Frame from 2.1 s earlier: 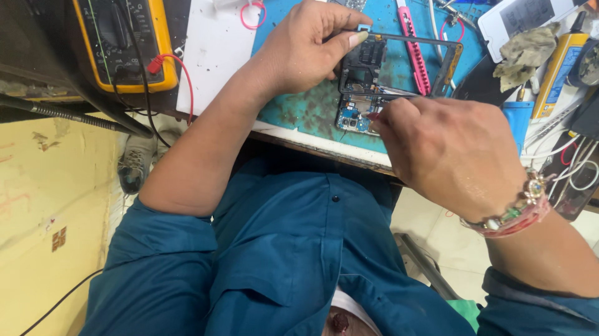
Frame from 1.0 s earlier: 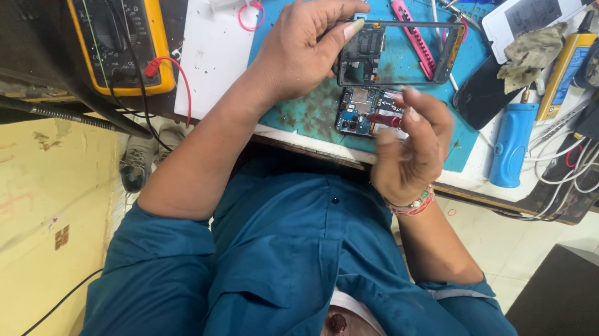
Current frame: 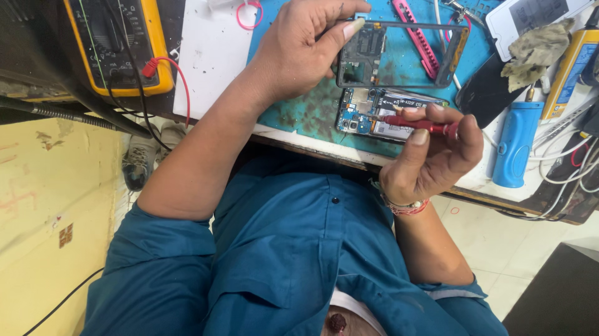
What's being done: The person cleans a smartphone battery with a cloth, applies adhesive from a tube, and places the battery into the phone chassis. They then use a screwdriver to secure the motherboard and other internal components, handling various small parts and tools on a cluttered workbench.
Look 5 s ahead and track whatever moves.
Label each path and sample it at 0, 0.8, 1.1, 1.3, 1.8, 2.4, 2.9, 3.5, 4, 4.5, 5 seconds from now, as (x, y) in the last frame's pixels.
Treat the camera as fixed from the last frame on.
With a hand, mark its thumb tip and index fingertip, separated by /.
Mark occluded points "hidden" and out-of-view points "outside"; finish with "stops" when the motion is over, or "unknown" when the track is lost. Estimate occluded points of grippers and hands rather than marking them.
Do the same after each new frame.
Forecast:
black phone mid-frame: (402, 54) (404, 27) outside (351, 12) (409, 33) (412, 36) (408, 38) (410, 36) (410, 25) stops
red screwdriver: (417, 124) (421, 137) (416, 136) (417, 137) (419, 139) (421, 140) (425, 139) (426, 138) (426, 140) (424, 140) (420, 139)
left hand: (353, 26)/(366, 10) (341, 9)/(359, 8) outside outside (365, 20)/outside (367, 29)/(380, 6) (375, 85)/(393, 3) (370, 74)/outside (377, 66)/outside (371, 24)/outside (336, 125)/(346, 100)
right hand: (422, 134)/(470, 121) (423, 142)/(475, 135) (419, 143)/(466, 136) (419, 142)/(467, 135) (420, 147)/(469, 141) (420, 146)/(470, 143) (422, 146)/(476, 143) (424, 145)/(478, 142) (424, 146)/(479, 141) (422, 149)/(475, 144) (417, 147)/(469, 142)

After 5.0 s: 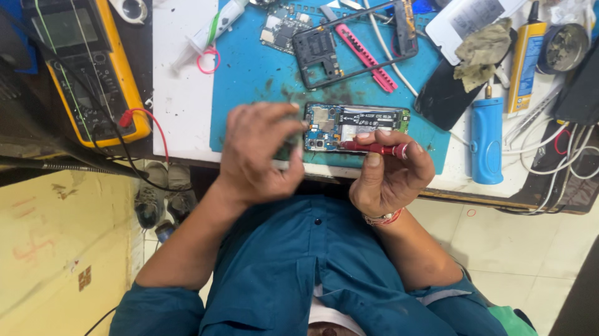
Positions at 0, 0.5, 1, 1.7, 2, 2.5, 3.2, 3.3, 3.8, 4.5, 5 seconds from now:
red screwdriver: (373, 147) (365, 149) (364, 148) (364, 147) (360, 146) (347, 141) (332, 147) (320, 143) (323, 136) (317, 137) (312, 138)
left hand: (295, 148)/(297, 125) (318, 165)/(311, 122) (319, 162)/(309, 122) (321, 158)/(303, 112) (321, 158)/(302, 114) (319, 158)/(301, 114) (317, 158)/(301, 114) (315, 157)/(300, 113) (317, 154)/(301, 113) stops
right hand: (375, 155)/(414, 145) (368, 154)/(400, 146) unknown

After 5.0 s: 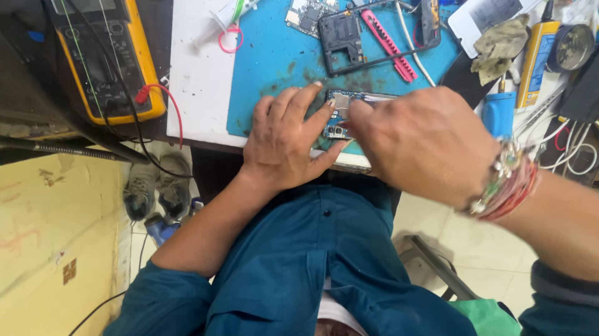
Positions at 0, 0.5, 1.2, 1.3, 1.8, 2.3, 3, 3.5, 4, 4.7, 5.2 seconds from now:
phone chassis with battery: (358, 110) (358, 110) (358, 110) (358, 110) (358, 110) (358, 110) (358, 110) (358, 110) (358, 110) (358, 110) (400, 142)
red screwdriver: (345, 125) (383, 101) (447, 132) (430, 131) (376, 134) (371, 133) (365, 130) (393, 124) (441, 154) (468, 98) (472, 93)
left hand: (342, 142)/(329, 101) (343, 143)/(331, 103) (351, 155)/(348, 109) (354, 153)/(352, 107) (359, 151)/(355, 100) (356, 151)/(351, 108) (354, 152)/(349, 105) (358, 150)/(350, 105) (355, 151)/(349, 109) (352, 156)/(350, 99) (355, 163)/(346, 113)
right hand: (352, 130)/(370, 123) (369, 112)/(394, 105) (439, 132)/(432, 127) (414, 128)/(415, 126) (376, 137)/(375, 117) (373, 136)/(371, 109) (367, 135)/(363, 96) (395, 129)/(392, 107) (441, 146)/(437, 140) (477, 110)/(491, 88) (370, 168)/(383, 147)

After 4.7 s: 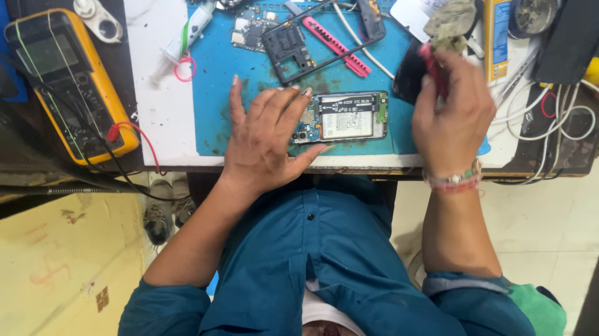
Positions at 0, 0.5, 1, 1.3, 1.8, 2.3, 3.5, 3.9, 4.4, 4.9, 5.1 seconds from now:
phone chassis with battery: (339, 118) (343, 124) (326, 136) (264, 127) (177, 101) (170, 102) (291, 133) (276, 114) (275, 115) (268, 121) (273, 115)
white phone panel: (419, 13) (419, 13) (419, 13) (419, 13) outside outside (485, 19) stops
left hand: (322, 147)/(305, 92) (323, 154)/(299, 107) (297, 170)/(349, 98) (265, 178)/(293, 86) (181, 146)/(199, 55) (173, 153)/(190, 56) (307, 171)/(290, 93) (299, 162)/(275, 83) (299, 152)/(285, 84) (270, 154)/(289, 83) (263, 143)/(300, 75)
right hand: (433, 78)/(439, 54) (339, 156)/(344, 133) (352, 141)/(342, 131) (343, 128)/(335, 107) outside outside (353, 129)/(358, 119) (345, 132)/(351, 124) (414, 20)/outside outside outside

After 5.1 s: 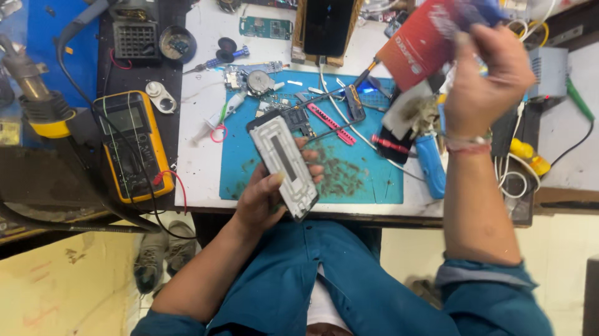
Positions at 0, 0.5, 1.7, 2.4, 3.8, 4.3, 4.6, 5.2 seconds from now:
phone chassis with battery: (283, 165) (304, 159) (287, 162) (286, 166) (293, 163) stops
white phone panel: (408, 107) (408, 107) (408, 107) (408, 107) (408, 107) (412, 104) outside hidden
red Aurora display box: (436, 35) (385, 116) (465, 49) stops
left hand: (278, 180)/(301, 139) (291, 178)/(334, 132) (277, 186)/(306, 145) (279, 184)/(303, 143) (284, 178)/(310, 145) stops
right hand: (463, 35)/(481, 27) (397, 139)/(431, 73) (448, 106)/(386, 112) (380, 149)/(367, 144) (414, 128)/(437, 118) (389, 128)/(429, 105) (579, 165)/outside (525, 159)/(542, 149)

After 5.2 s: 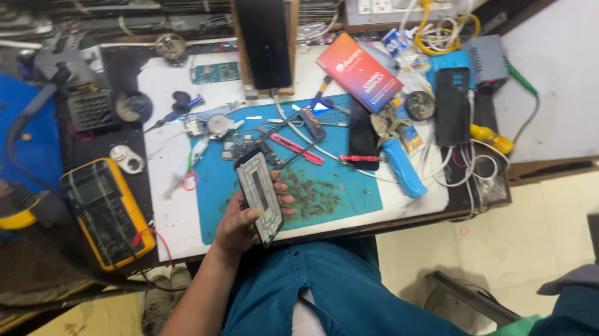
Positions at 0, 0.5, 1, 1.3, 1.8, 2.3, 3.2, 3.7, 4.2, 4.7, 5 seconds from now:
black phone mid-frame: (289, 137) (289, 137) (289, 137) (279, 141) (276, 135) (273, 135) (277, 136) (277, 173) (278, 180) (278, 175) (277, 175)
phone chassis with battery: (259, 196) (293, 184) (362, 117) (366, 82) (361, 82) stops
pink utility knife: (297, 149) (297, 149) (297, 149) (297, 149) (297, 149) (297, 149) (334, 171) (338, 166) (341, 161) (344, 157) (344, 157)
left hand: (255, 213)/(277, 174) (305, 210)/(288, 166) (295, 194)/(276, 163) (278, 180)/(255, 150) (264, 166)/(244, 133) (277, 202)/(269, 184) (270, 163)/(249, 116) (288, 201)/(244, 170) (286, 227)/(256, 179) (289, 225)/(264, 189) (288, 222)/(263, 190)
right hand: (479, 141)/(491, 128) (340, 214)/(332, 191) (380, 130)/(377, 120) (381, 86)/(390, 74) (349, 173)/(349, 157) (327, 162)/(330, 149) (346, 180)/(348, 173) (318, 171)/(314, 158) (307, 165)/(301, 153) (280, 150)/(277, 144) (277, 154)/(275, 149)

